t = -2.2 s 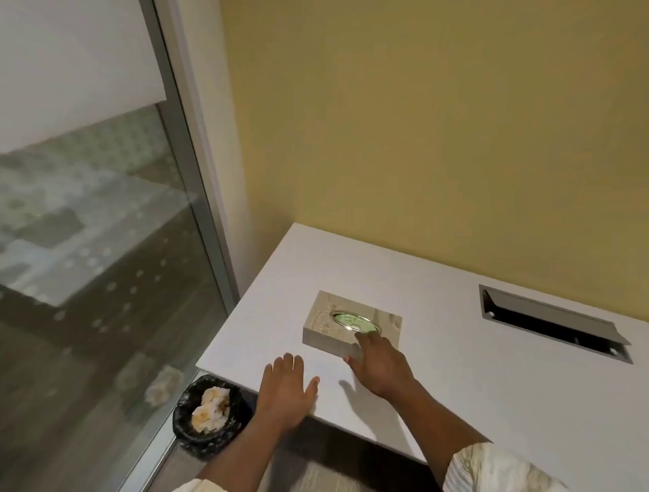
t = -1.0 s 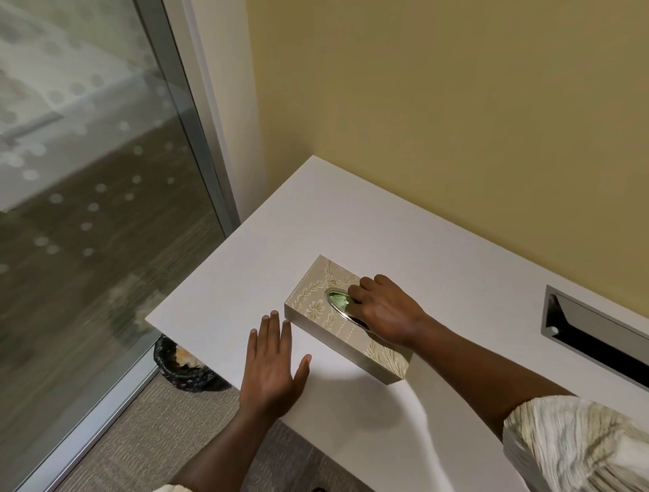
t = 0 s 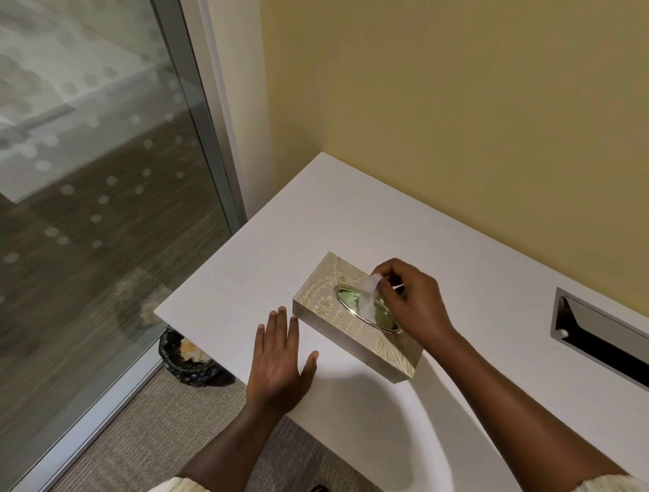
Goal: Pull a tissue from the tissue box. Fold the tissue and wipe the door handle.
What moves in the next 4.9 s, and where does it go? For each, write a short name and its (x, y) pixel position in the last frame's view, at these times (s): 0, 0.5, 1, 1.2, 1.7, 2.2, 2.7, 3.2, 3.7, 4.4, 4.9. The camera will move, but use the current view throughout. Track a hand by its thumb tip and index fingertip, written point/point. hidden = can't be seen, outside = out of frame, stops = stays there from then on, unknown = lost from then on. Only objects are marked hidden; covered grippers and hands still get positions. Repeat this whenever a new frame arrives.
white tissue: (370, 295) (360, 297) (312, 314) (249, 316) (74, 378) outside outside hidden hidden hidden hidden
left hand: (313, 351)/(291, 321) (306, 341)/(292, 315) (296, 298)/(294, 316) (230, 294)/(244, 304) (31, 336)/(56, 340) outside outside unknown
right hand: (383, 282)/(375, 281) (390, 278)/(377, 273) (330, 281)/(323, 286) (258, 299)/(252, 302) (87, 345)/(93, 365) outside unknown

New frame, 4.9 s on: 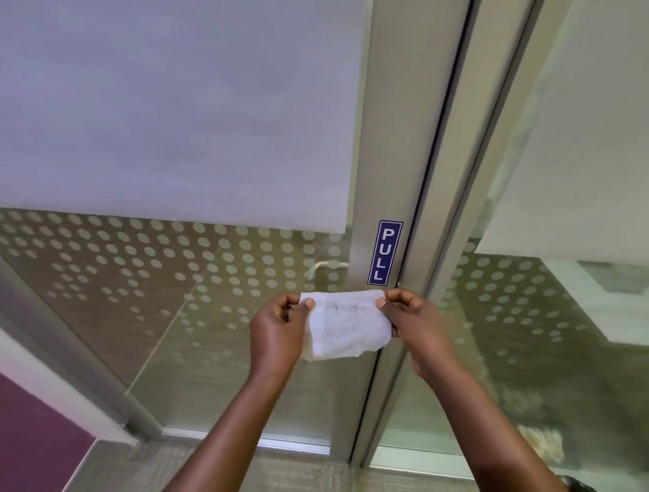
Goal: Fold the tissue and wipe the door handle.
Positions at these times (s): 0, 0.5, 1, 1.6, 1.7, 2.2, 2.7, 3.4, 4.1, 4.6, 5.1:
white tissue: (345, 324) (338, 318) (332, 300) (339, 300) (338, 300) (334, 318) (334, 320) (308, 313) (294, 320) (302, 314) (305, 312)
left hand: (305, 299)/(308, 308) (303, 292)/(288, 310) (292, 285)/(274, 286) (285, 288)/(287, 273) (285, 289)/(286, 278) (292, 308)/(303, 285) (285, 304)/(291, 286) (373, 243)/(405, 215) stops
right hand: (380, 302)/(376, 301) (382, 300)/(377, 302) (379, 291)/(374, 287) (389, 299)/(378, 285) (388, 299)/(376, 286) (377, 319)/(372, 295) (382, 312)/(384, 303) (301, 315)/(318, 325) (306, 309)/(308, 305) (296, 310)/(325, 330) (305, 325)/(317, 322)

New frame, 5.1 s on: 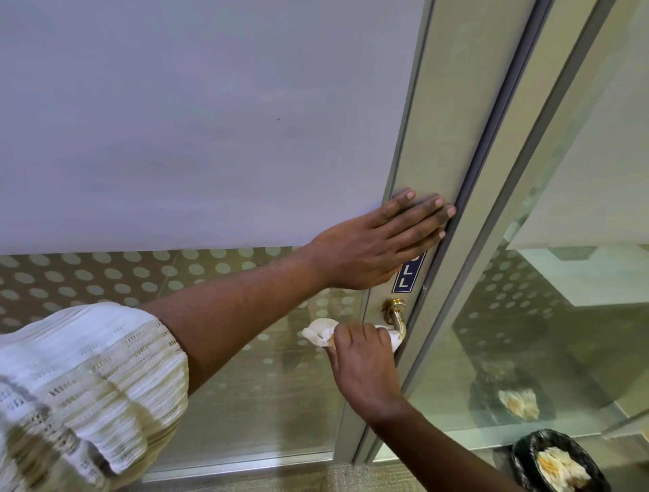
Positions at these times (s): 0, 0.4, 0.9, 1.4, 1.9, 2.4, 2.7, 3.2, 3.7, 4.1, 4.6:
white tissue: (324, 333) (317, 318) (311, 325) (309, 321) (323, 358) (376, 345) (316, 339) (333, 345) (340, 344) (382, 334) (383, 343)
right hand: (328, 347)/(340, 342) (318, 316)/(329, 326) (325, 329)/(324, 327) (329, 326)/(322, 326) (319, 329)/(322, 340) (328, 333)/(325, 335) (321, 340)/(326, 317) (326, 346)/(356, 349) (350, 352)/(348, 335) (404, 356)/(397, 323) (392, 316)/(378, 327)

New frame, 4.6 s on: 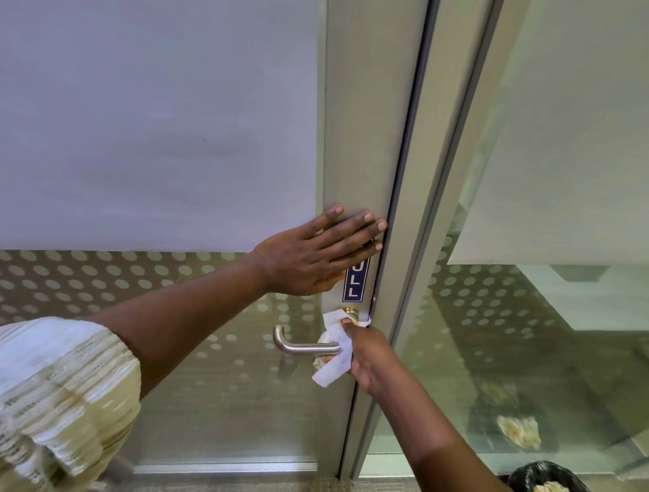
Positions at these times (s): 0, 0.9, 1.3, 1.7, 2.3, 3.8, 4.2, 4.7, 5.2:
white tissue: (336, 350) (333, 352) (344, 318) (342, 358) (378, 388) (349, 324) (347, 318) (346, 345) (334, 317)
right hand: (345, 325)/(333, 334) (329, 324)/(326, 341) (344, 338)/(339, 335) (350, 321)/(345, 345) (376, 366)/(370, 371) (356, 333)/(349, 320) (357, 326)/(350, 321) (337, 363)/(337, 340) (309, 349)/(324, 321)

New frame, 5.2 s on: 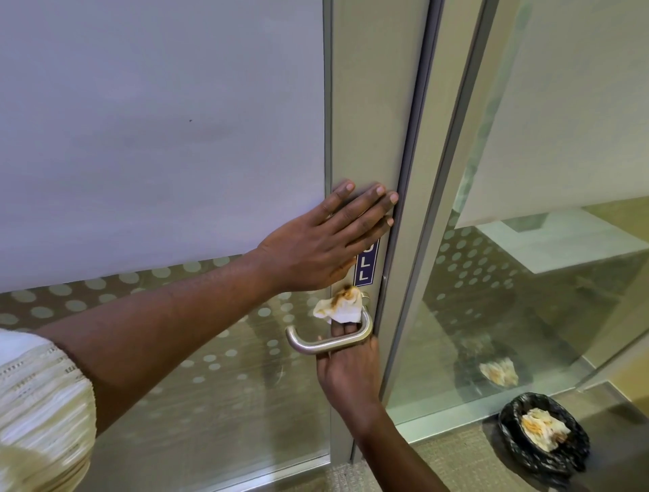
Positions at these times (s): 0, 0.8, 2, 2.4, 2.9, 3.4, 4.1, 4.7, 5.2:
white tissue: (342, 306) (369, 323) (351, 298) (369, 298) (359, 321) (374, 316) (313, 336) (366, 313) (345, 320)
right hand: (322, 345)/(331, 312) (358, 358)/(363, 330) (363, 318)/(349, 301) (379, 318)/(365, 297) (353, 318)/(352, 311) (371, 321)/(363, 311) (314, 352)/(305, 329) (380, 320)/(372, 307) (348, 323)/(341, 316)

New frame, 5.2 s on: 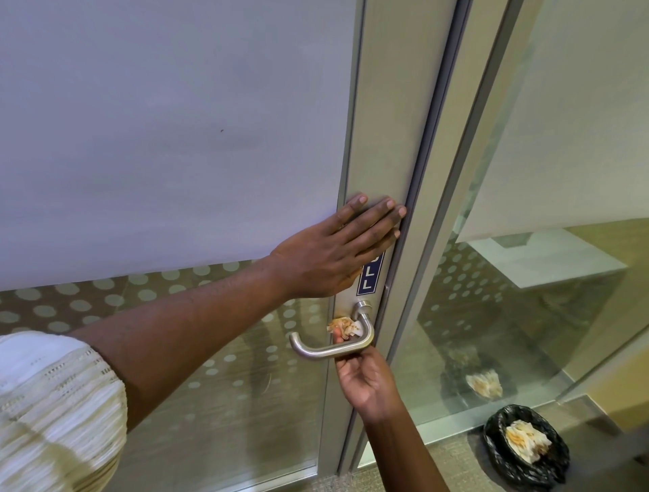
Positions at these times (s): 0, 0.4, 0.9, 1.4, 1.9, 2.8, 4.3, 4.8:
white tissue: (346, 328) (366, 329) (351, 310) (359, 335) (322, 346) (362, 333) (280, 363) (370, 351)
right hand: (349, 330)/(342, 323) (359, 330)/(357, 323) (362, 326)/(353, 311) (368, 340)/(355, 339) (334, 358)/(317, 344) (370, 336)/(355, 325) (294, 368)/(277, 351) (373, 356)/(376, 344)

